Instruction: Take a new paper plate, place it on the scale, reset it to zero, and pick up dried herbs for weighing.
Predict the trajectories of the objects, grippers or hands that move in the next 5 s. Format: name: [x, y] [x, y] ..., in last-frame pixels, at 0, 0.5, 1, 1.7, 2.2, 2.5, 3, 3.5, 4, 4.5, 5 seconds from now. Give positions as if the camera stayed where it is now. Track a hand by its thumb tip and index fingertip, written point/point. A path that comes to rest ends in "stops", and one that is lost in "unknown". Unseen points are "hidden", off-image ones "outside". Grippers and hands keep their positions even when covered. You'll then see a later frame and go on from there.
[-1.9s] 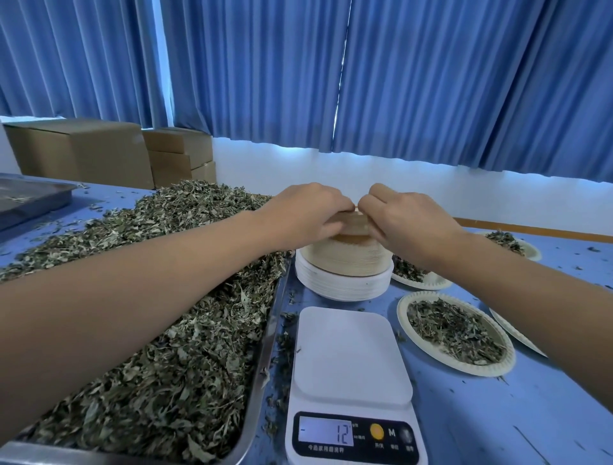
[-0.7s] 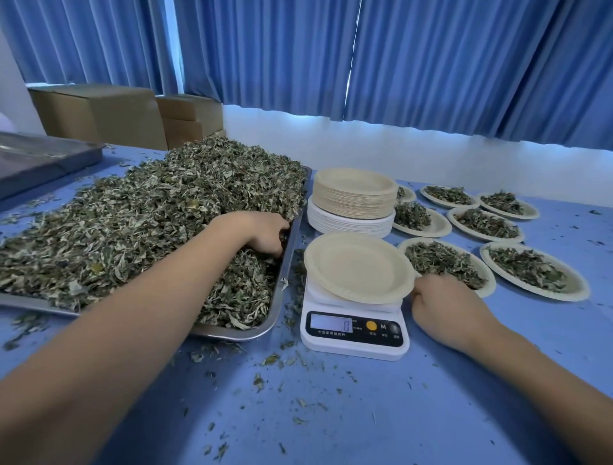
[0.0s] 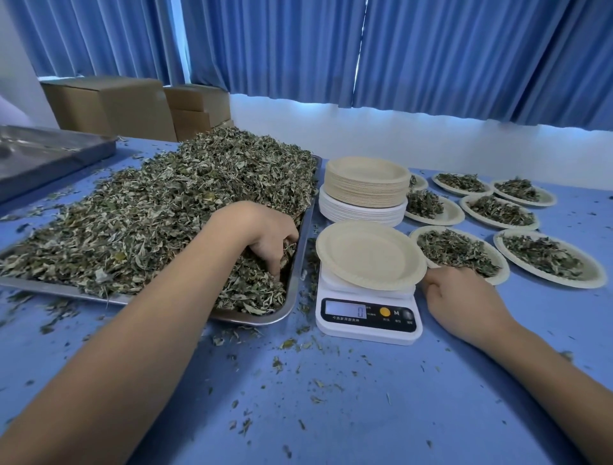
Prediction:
handful of dried herbs: [285, 251] [278, 211] [277, 187] [321, 176] [379, 241] [376, 247] stops
pinch of dried herbs: hidden hidden hidden hidden hidden hidden hidden [280, 235] [312, 196] [366, 230] hidden
left hand: [281, 277]/[295, 237] [278, 229]/[275, 216] [273, 196]/[277, 177] [328, 179]/[323, 163] [389, 241]/[381, 222] [376, 228]/[373, 207] [281, 263]/[281, 244] [274, 229]/[281, 223] [310, 201]/[309, 190] [362, 226]/[361, 220] [289, 241]/[294, 236]

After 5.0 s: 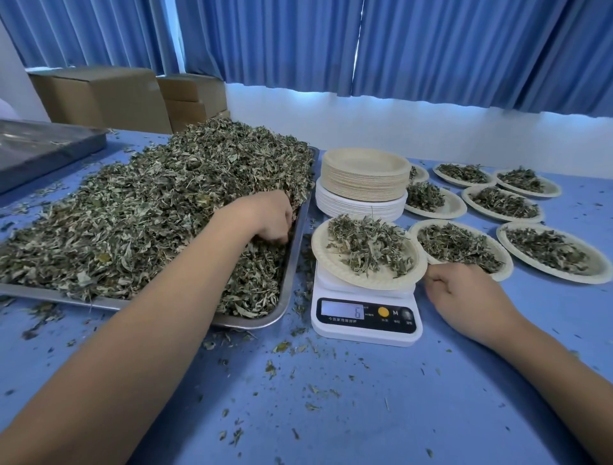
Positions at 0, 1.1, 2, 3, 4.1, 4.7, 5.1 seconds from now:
beige paper plate: [369, 252] [369, 252] [369, 252] [369, 252] [369, 252] [368, 254] [397, 254]
handful of dried herbs: [370, 245] [370, 245] [370, 245] [370, 245] [370, 245] [370, 245] [410, 246]
pinch of dried herbs: hidden [278, 247] [278, 226] hidden hidden hidden hidden
left hand: [284, 238]/[290, 233] [269, 233]/[267, 239] [279, 215]/[285, 209] [273, 232]/[272, 231] [279, 251]/[281, 247] [320, 218]/[312, 223] [358, 226]/[351, 223]
right hand: [439, 283]/[443, 301] [448, 288]/[442, 304] [452, 291]/[441, 306] [453, 291]/[438, 304] [450, 292]/[434, 304] [429, 254]/[425, 260] [434, 252]/[446, 241]

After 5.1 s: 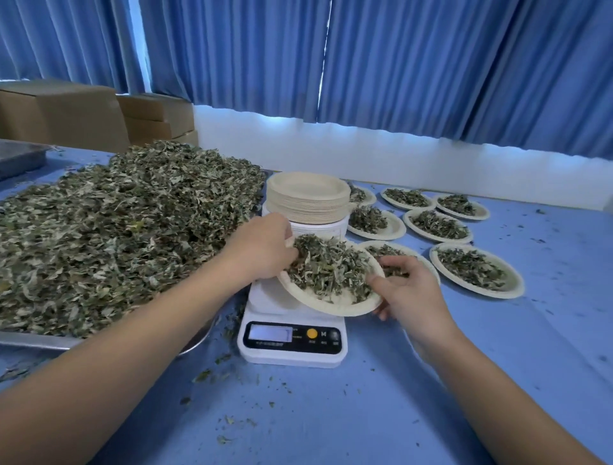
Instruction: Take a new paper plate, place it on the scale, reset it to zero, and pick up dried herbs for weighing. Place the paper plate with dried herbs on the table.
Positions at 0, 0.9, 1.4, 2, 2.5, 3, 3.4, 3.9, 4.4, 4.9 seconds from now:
beige paper plate: [331, 275] [504, 229] [509, 235] stops
beige paper plate: hidden hidden hidden hidden [311, 182] [309, 184] [312, 175] [303, 212] [295, 269] [295, 269]
handful of dried herbs: [330, 268] [507, 223] [508, 231] stops
left hand: [295, 248]/[288, 245] [469, 215]/[466, 211] [472, 191]/[482, 214] [419, 145]/[423, 169] [323, 177]/[310, 189] [305, 194]/[300, 202] [298, 175]/[297, 178] [298, 231]/[304, 226] [261, 231]/[266, 237] [233, 238]/[249, 196]
right hand: [365, 273]/[377, 261] [534, 235]/[528, 239] [533, 247]/[539, 246] [433, 180]/[425, 190] [330, 187]/[331, 198] [317, 196]/[319, 202] [332, 156]/[330, 171] [352, 211]/[347, 206] [365, 273]/[367, 291] [352, 284]/[360, 297]

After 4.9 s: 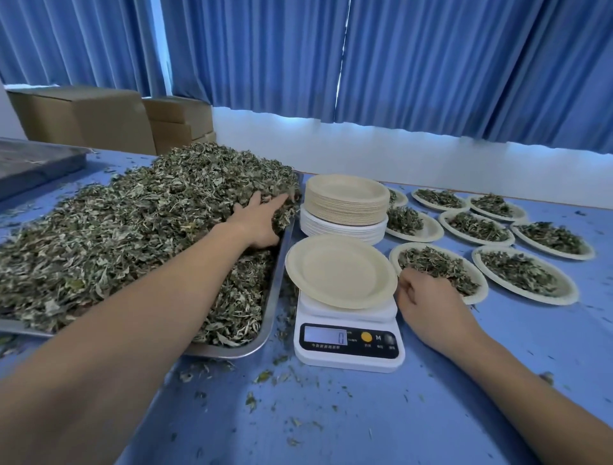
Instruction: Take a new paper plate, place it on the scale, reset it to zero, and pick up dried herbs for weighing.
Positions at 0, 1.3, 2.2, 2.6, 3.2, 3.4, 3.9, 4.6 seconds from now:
beige paper plate: [341, 271] [341, 271] [341, 271] [341, 271] [341, 271] [341, 271] [341, 271] [388, 262]
handful of dried herbs: [282, 217] [259, 202] [319, 208] [340, 265] [340, 265] [340, 265] [340, 265] [388, 257]
left hand: [272, 239]/[286, 197] [260, 205]/[259, 179] [318, 209]/[321, 191] [350, 234]/[342, 223] [258, 268]/[254, 249] [254, 257]/[249, 245] [304, 239]/[288, 249] [347, 250]/[328, 254]
right hand: [398, 287]/[408, 301] [396, 292]/[404, 300] [394, 292]/[405, 301] [395, 292]/[405, 301] [395, 291]/[405, 301] [395, 292]/[404, 299] [401, 258]/[403, 294] [424, 260]/[431, 267]

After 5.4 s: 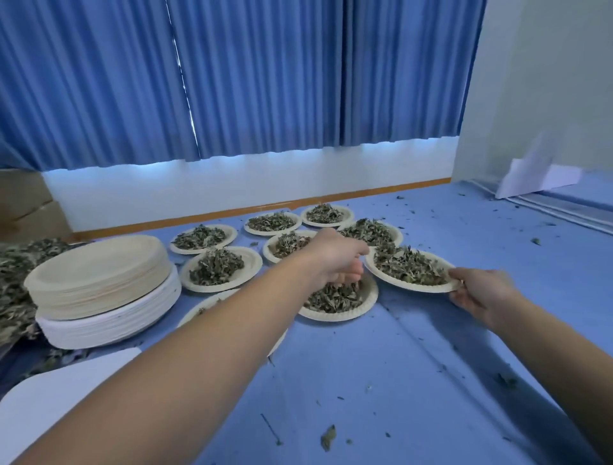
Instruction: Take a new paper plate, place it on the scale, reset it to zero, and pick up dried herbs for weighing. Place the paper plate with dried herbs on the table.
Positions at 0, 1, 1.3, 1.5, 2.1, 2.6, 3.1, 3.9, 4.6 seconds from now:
beige paper plate: [413, 268] [390, 260] stops
beige paper plate: [96, 265] [96, 265] [96, 265] [96, 265] [89, 260] [87, 260] [78, 256] [26, 426] [9, 433]
handful of dried herbs: [410, 266] [384, 253] [392, 258] stops
left hand: [364, 251]/[358, 257] [237, 237]/[240, 243] [171, 230]/[180, 223] [135, 238]/[147, 229] [71, 283]/[84, 282] [59, 285]/[77, 280] [43, 275]/[61, 269] outside outside
right hand: [448, 275]/[455, 280] [388, 268]/[381, 278] [277, 259]/[281, 265] [181, 251]/[185, 257] [90, 278]/[96, 279] [86, 278]/[102, 281] [61, 263]/[94, 259] [156, 320]/[176, 355] [163, 375]/[178, 409]

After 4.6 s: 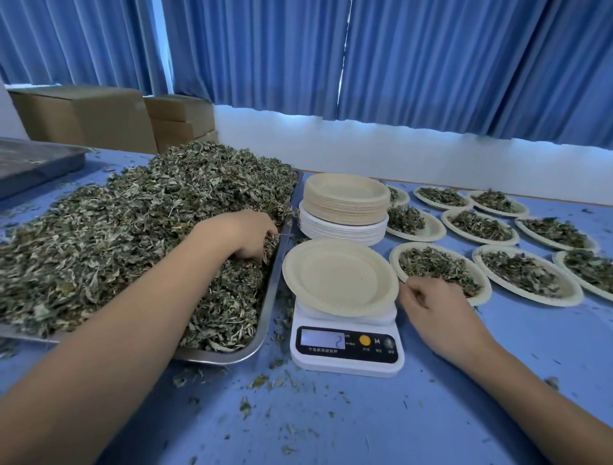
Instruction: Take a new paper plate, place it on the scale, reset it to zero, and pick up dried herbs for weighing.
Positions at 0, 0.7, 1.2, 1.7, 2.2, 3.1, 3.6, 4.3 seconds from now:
handful of dried herbs: [269, 244] [268, 208] [267, 208] [339, 243] [342, 287] stops
left hand: [262, 258]/[275, 225] [271, 222]/[275, 192] [254, 210]/[271, 189] [347, 243]/[351, 234] [289, 219]/[294, 213] [296, 219]/[291, 216] [370, 288]/[395, 280] [375, 265]/[378, 263]

